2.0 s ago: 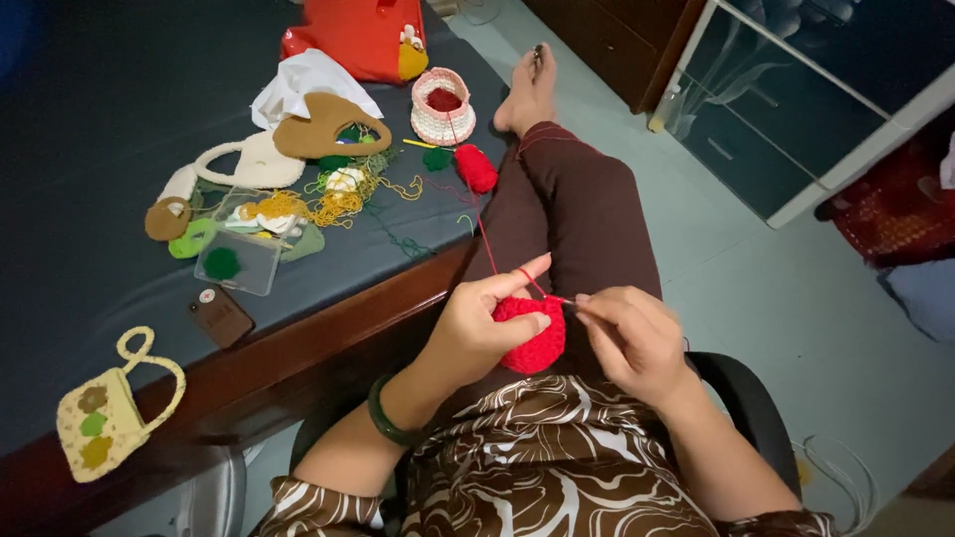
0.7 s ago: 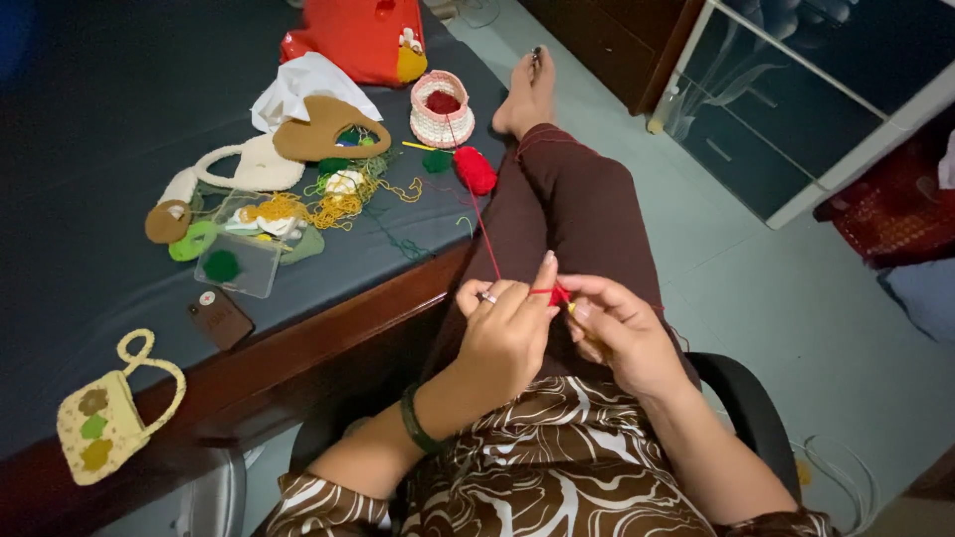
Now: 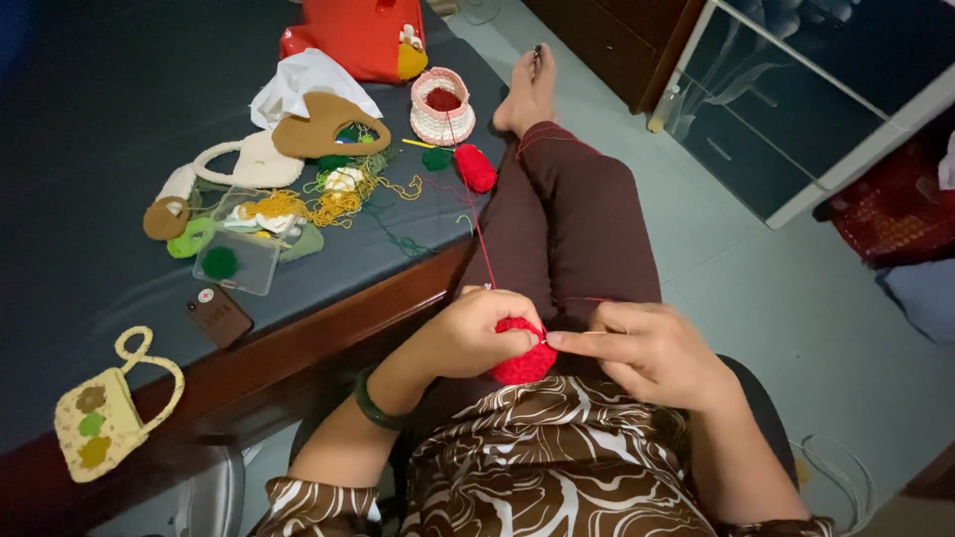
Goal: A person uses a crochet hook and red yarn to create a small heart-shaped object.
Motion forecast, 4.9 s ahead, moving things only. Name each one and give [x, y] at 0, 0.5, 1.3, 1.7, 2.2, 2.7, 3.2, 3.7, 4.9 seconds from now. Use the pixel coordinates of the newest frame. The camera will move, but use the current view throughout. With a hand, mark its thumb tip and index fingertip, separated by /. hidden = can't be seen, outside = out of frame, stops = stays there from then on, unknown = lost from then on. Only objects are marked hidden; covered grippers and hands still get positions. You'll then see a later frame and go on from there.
red crochet piece: [524, 354] [548, 290] [529, 321] [532, 344] [535, 325] [535, 336] [521, 337] [524, 339] [529, 343]
yellow-handled crochet hook: [555, 340] [565, 290] [558, 315] [572, 325] [569, 314] [573, 305] [572, 309] [570, 312] [565, 313]
left hand: [533, 342]/[538, 341] [560, 311]/[549, 300] [530, 332]/[534, 322] [549, 344]/[534, 342] [558, 324]/[565, 294] [549, 319]/[544, 257] [541, 315]/[555, 289] [535, 331]/[551, 286] [541, 325]/[543, 317]
right hand: [600, 344]/[558, 340] [576, 309]/[561, 294] [590, 329]/[556, 313] [573, 332]/[550, 304] [572, 317]/[551, 309] [571, 317]/[566, 303] [580, 315]/[574, 311] [578, 321]/[573, 316] [588, 329]/[567, 315]

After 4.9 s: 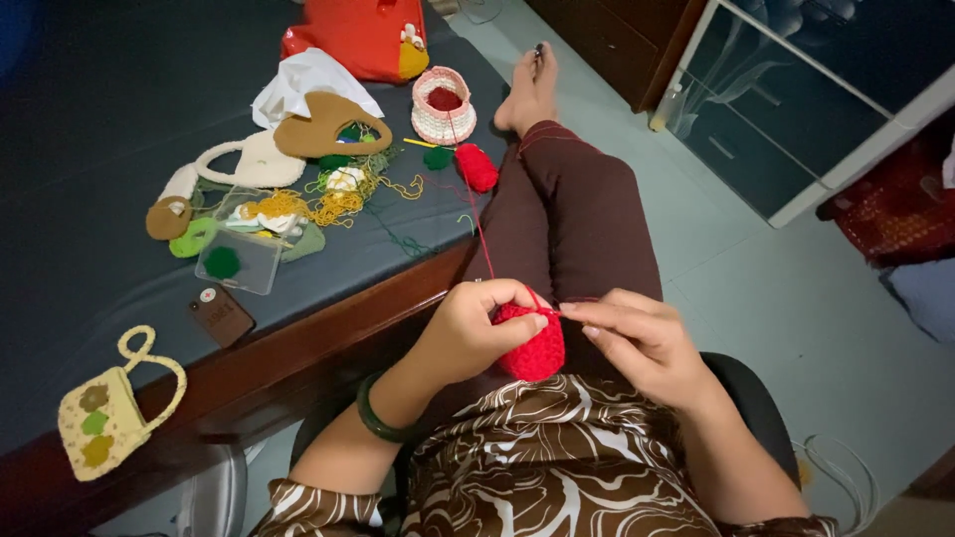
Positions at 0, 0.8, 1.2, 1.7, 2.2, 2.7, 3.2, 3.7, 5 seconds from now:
red crochet piece: [530, 343] [528, 338] [529, 330] [529, 335] [529, 340] [531, 342] [534, 343] [540, 334] [536, 324]
left hand: [542, 325]/[544, 317] [539, 324]/[528, 326] [544, 327]/[531, 322] [541, 331]/[533, 325] [539, 331]/[530, 326] [543, 335]/[537, 326] [542, 338]/[534, 331] [551, 320]/[544, 317] [554, 317]/[551, 289]

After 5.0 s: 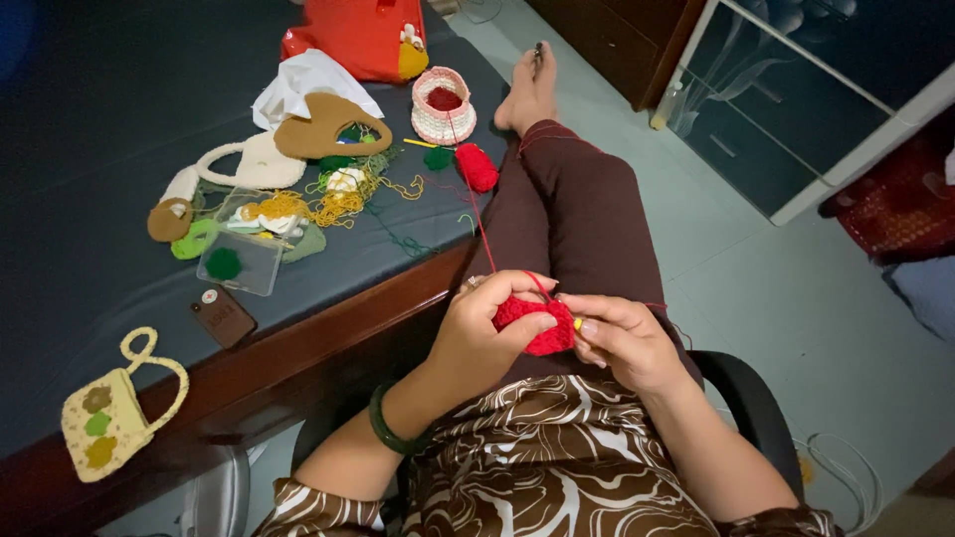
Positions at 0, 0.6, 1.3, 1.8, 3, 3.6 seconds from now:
yellow-handled crochet hook: [577, 322] [583, 320] [564, 313] [558, 307] [580, 316] [571, 309]
left hand: [554, 317]/[551, 289] [555, 315]/[550, 311] [549, 315]/[544, 320] [550, 316]/[534, 314] [557, 331]/[559, 289] [556, 311]/[547, 255]
right hand: [587, 331]/[567, 301] [588, 329]/[567, 308] [593, 327]/[564, 318] [582, 325]/[556, 305] [590, 324]/[567, 298] [577, 314]/[573, 290]

